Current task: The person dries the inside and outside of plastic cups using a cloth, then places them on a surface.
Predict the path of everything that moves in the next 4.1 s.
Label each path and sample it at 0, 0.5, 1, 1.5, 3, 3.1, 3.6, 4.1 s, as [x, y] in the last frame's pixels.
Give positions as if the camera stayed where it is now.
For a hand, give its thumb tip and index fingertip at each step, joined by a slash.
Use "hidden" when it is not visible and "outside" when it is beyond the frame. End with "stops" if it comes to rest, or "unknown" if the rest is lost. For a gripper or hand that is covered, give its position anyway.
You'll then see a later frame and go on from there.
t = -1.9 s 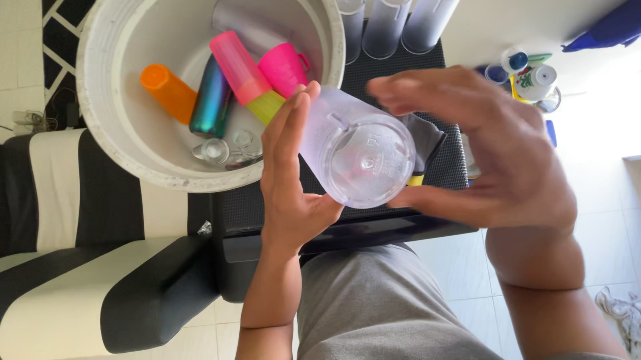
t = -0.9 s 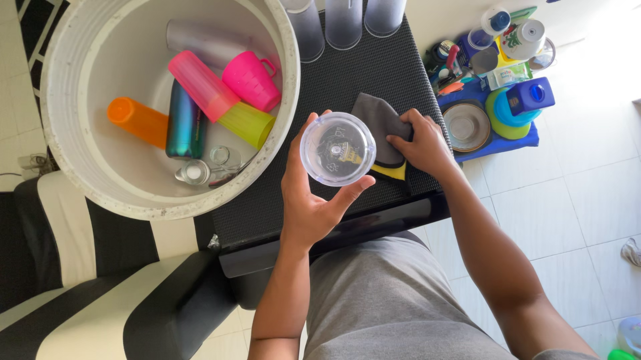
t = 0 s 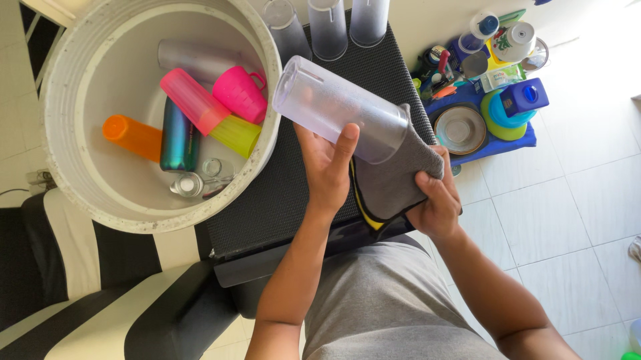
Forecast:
clear frosted plastic cup: [340, 110] [375, 134] [367, 132] [352, 146] [349, 153] [350, 153] [349, 138] [353, 152]
gray and yellow cloth: [395, 178] [389, 176] [360, 158] [342, 178] [339, 187] [339, 188] [345, 160] [345, 186]
left hand: [352, 131]/[315, 88] [370, 157]/[359, 108] [357, 157]/[350, 106] [348, 166]/[370, 122] [352, 173]/[364, 119] [357, 171]/[359, 117] [361, 140]/[333, 106] [357, 169]/[362, 120]
right hand: [425, 175]/[417, 157] [368, 213]/[379, 152] [371, 203]/[360, 148] [375, 224]/[355, 175] [359, 221]/[347, 190] [360, 216]/[349, 193] [368, 193]/[353, 171] [368, 222]/[357, 192]

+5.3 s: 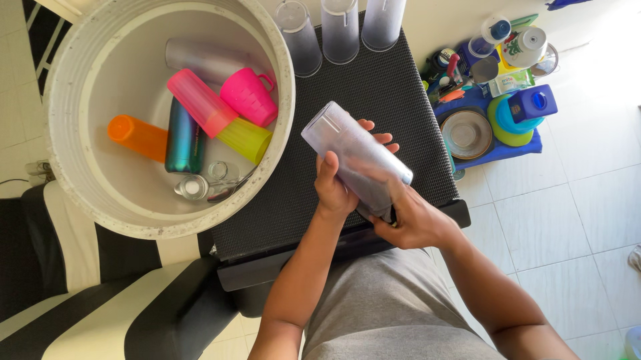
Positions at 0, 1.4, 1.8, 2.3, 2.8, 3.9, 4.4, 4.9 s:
clear frosted plastic cup: [357, 157] [395, 135] [377, 159] [350, 179] [359, 163] [388, 137] [386, 146] [384, 148]
gray and yellow cloth: [371, 192] [410, 160] [393, 201] [368, 215] [382, 190] [412, 160] [400, 184] [396, 184]
left hand: [328, 157]/[358, 118] [373, 140]/[368, 109] [349, 175]/[373, 115] [347, 200]/[359, 141] [366, 170]/[351, 127] [396, 144]/[374, 104] [381, 158]/[381, 116] [383, 160]/[382, 118]
right hand: [378, 219]/[362, 168] [414, 185]/[393, 149] [399, 220]/[384, 184] [369, 229]/[354, 204] [384, 207]/[364, 184] [386, 185]/[377, 155] [400, 207]/[384, 172] [396, 208]/[381, 176]

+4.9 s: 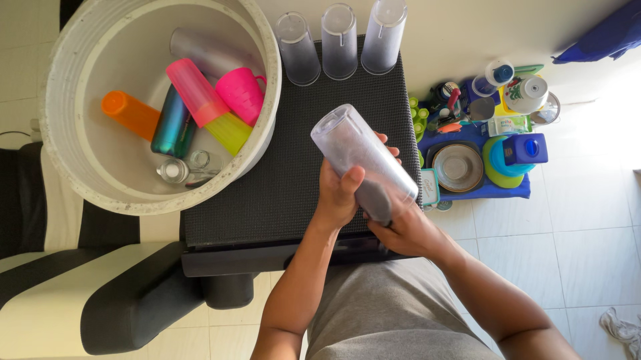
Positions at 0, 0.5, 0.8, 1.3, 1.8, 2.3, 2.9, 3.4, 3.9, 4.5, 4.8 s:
clear frosted plastic cup: [365, 160] [361, 144] [371, 148] [357, 171] [354, 160] [357, 176] [360, 157] [357, 161] [355, 161] [349, 149] [370, 148]
gray and yellow cloth: [375, 198] [372, 174] [390, 184] [382, 204] [372, 183] [382, 209] [378, 183] [372, 202] [366, 194] [389, 164] [436, 146]
left hand: [359, 171]/[370, 132] [348, 138]/[346, 126] [337, 145]/[351, 119] [333, 176]/[352, 119] [339, 162]/[359, 132] [331, 180]/[356, 123] [351, 153]/[352, 125] [339, 165]/[366, 136] [340, 162]/[356, 131] [314, 136]/[321, 122] [343, 153]/[337, 126]
right hand: [372, 221]/[362, 188] [381, 196]/[362, 160] [383, 211]/[376, 179] [387, 239]/[367, 200] [377, 204]/[350, 174] [377, 245]/[360, 211] [378, 201]/[356, 174] [376, 229]/[361, 197] [372, 215]/[354, 185] [377, 192]/[371, 167] [408, 166]/[425, 144]

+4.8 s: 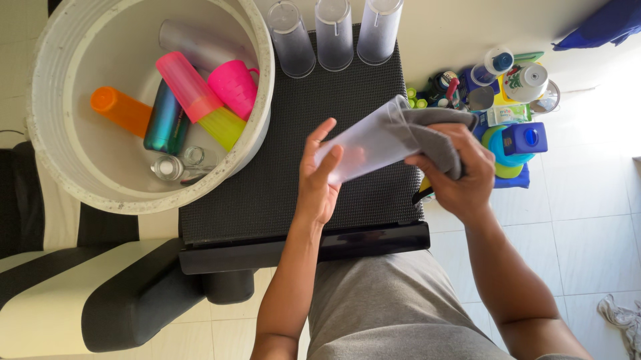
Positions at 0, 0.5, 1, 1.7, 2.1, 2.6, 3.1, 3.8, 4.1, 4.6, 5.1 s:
clear frosted plastic cup: [367, 142] [372, 158] [365, 152] [363, 156] [351, 148] [355, 148] [370, 164] [339, 149] [348, 150] [365, 165] [350, 157]
gray and yellow cloth: [435, 139] [440, 133] [426, 142] [390, 133] [361, 176] [363, 187] [404, 127] [350, 210] [359, 196] [400, 128] [366, 166]
left hand: [339, 148]/[333, 120] [366, 179]/[354, 127] [357, 175]/[346, 123] [345, 152]/[353, 123] [326, 148]/[343, 129] [326, 145]/[340, 120] [352, 157]/[368, 133] [310, 139]/[333, 119] [317, 148]/[337, 125] [350, 160]/[360, 135] [326, 146]/[350, 128]
right hand: [405, 160]/[423, 138] [428, 141]/[448, 131] [422, 138]/[440, 124] [380, 153]/[378, 126] [375, 200]/[352, 179] [377, 206]/[352, 187] [395, 142]/[396, 120] [364, 229]/[337, 216] [371, 213]/[349, 196] [393, 142]/[396, 119] [379, 185]/[362, 164]

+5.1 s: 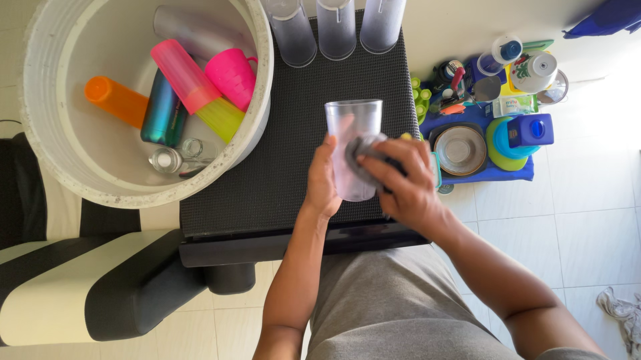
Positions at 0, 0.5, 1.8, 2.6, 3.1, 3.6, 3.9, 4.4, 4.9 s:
clear frosted plastic cup: [354, 149] [344, 145] [336, 144] [371, 170] [352, 156] [337, 145] [363, 161] [368, 161] [376, 157]
gray and yellow cloth: [371, 159] [355, 198] [357, 202] [402, 120] [377, 155] [357, 203] [384, 166] [407, 117] [400, 130]
left hand: [329, 138]/[354, 119] [311, 131]/[339, 116] [310, 128]/[331, 111] [354, 150]/[369, 131] [334, 143]/[351, 121] [313, 135]/[329, 111] [346, 148]/[349, 124] [350, 149]/[346, 125] [356, 190]/[339, 122]
right hand: [384, 178]/[367, 157] [369, 218]/[345, 200] [370, 219]/[349, 206] [410, 134]/[400, 110] [387, 170]/[375, 149] [371, 220]/[351, 203] [384, 177]/[379, 160] [404, 116]/[412, 104] [393, 132]/[399, 120]

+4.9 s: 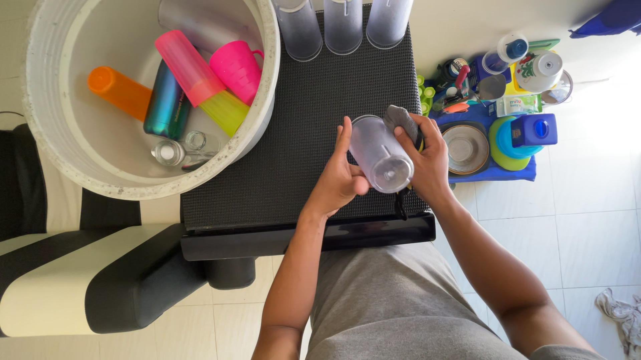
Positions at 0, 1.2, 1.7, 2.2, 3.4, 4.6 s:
clear frosted plastic cup: [380, 154] [374, 149] [373, 148] [379, 152] [368, 151] [377, 120]
gray and yellow cloth: [404, 128] [384, 159] [366, 132] [374, 161] [355, 151] [412, 122]
left hand: [359, 186]/[343, 119] [389, 173]/[365, 123] [389, 169]/[367, 125] [386, 178]/[372, 126] [378, 177]/[370, 130] [355, 148]/[401, 130]
right hand: [397, 129]/[403, 117] [385, 169]/[381, 145] [384, 147]/[365, 124] [396, 185]/[371, 156] [367, 176]/[347, 152] [404, 111]/[405, 98]

